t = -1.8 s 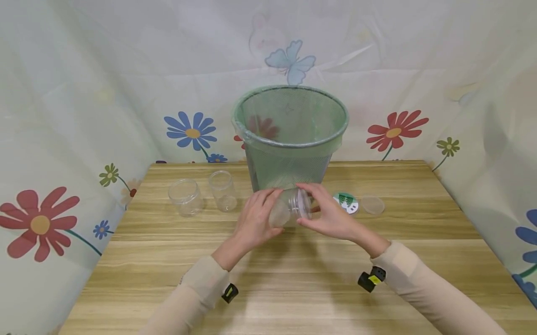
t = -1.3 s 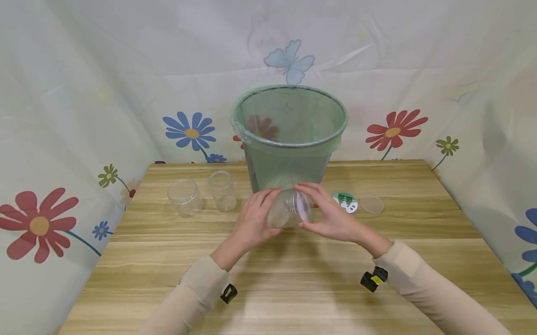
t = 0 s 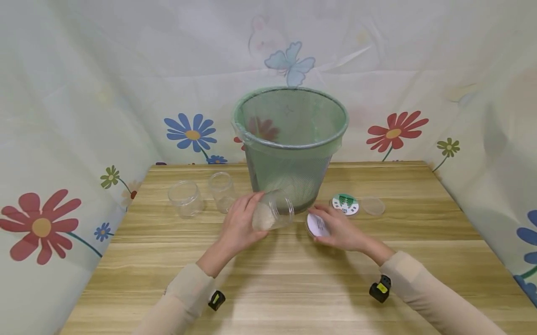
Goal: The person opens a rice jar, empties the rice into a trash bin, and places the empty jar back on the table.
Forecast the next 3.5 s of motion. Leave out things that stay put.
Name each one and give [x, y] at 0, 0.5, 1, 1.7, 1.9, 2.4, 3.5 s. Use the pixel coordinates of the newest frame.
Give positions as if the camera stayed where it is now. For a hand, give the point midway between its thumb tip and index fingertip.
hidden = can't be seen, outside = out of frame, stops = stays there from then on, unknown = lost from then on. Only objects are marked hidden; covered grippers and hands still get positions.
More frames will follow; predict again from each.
clear plastic rice jar: [273, 210] [273, 211] [272, 207] [265, 205] [261, 202] [244, 192] [207, 154]
left hand: [270, 211] [270, 211] [268, 208] [262, 204] [258, 202] [243, 194] [209, 158]
right hand: [315, 223] [314, 225] [313, 225] [315, 220] [318, 214] [327, 191] [350, 134]

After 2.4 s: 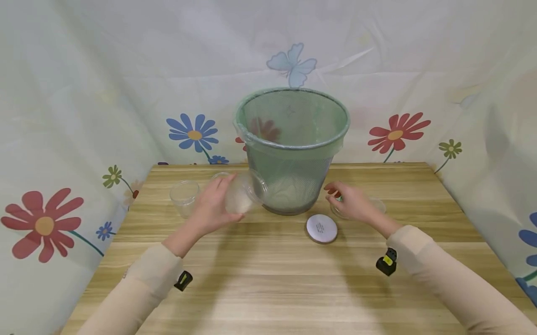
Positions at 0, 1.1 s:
clear plastic rice jar: [246, 193] [209, 153]
left hand: [245, 194] [211, 158]
right hand: [329, 192] [352, 134]

